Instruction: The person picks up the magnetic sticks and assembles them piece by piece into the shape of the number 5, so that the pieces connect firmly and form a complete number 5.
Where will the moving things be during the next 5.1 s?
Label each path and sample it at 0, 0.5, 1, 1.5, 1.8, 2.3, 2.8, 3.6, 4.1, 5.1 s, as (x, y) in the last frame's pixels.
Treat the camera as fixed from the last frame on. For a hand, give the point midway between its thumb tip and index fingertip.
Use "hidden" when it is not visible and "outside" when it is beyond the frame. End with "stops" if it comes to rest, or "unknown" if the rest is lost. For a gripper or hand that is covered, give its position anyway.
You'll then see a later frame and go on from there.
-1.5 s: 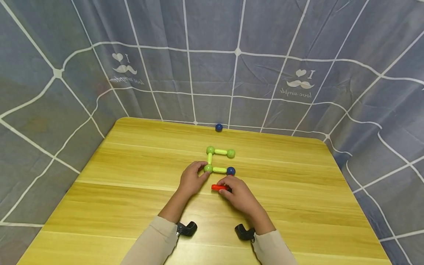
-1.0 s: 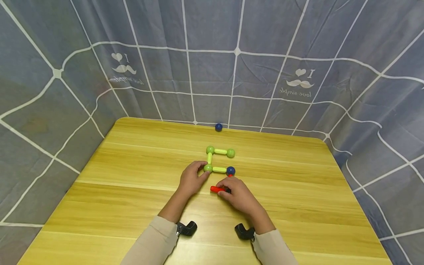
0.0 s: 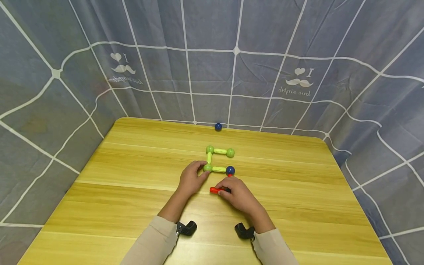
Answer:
right hand: (214, 192) (216, 189) (225, 190) (228, 193) stops

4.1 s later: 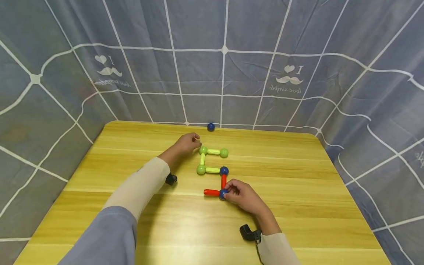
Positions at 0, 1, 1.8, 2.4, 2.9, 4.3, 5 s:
blue magnetic ball: (211, 127) (211, 127) (208, 134) (204, 138) (197, 142) (188, 164) (191, 181)
left hand: (198, 141) (210, 129) (206, 134) (203, 137) (195, 141) (186, 163) (192, 182)

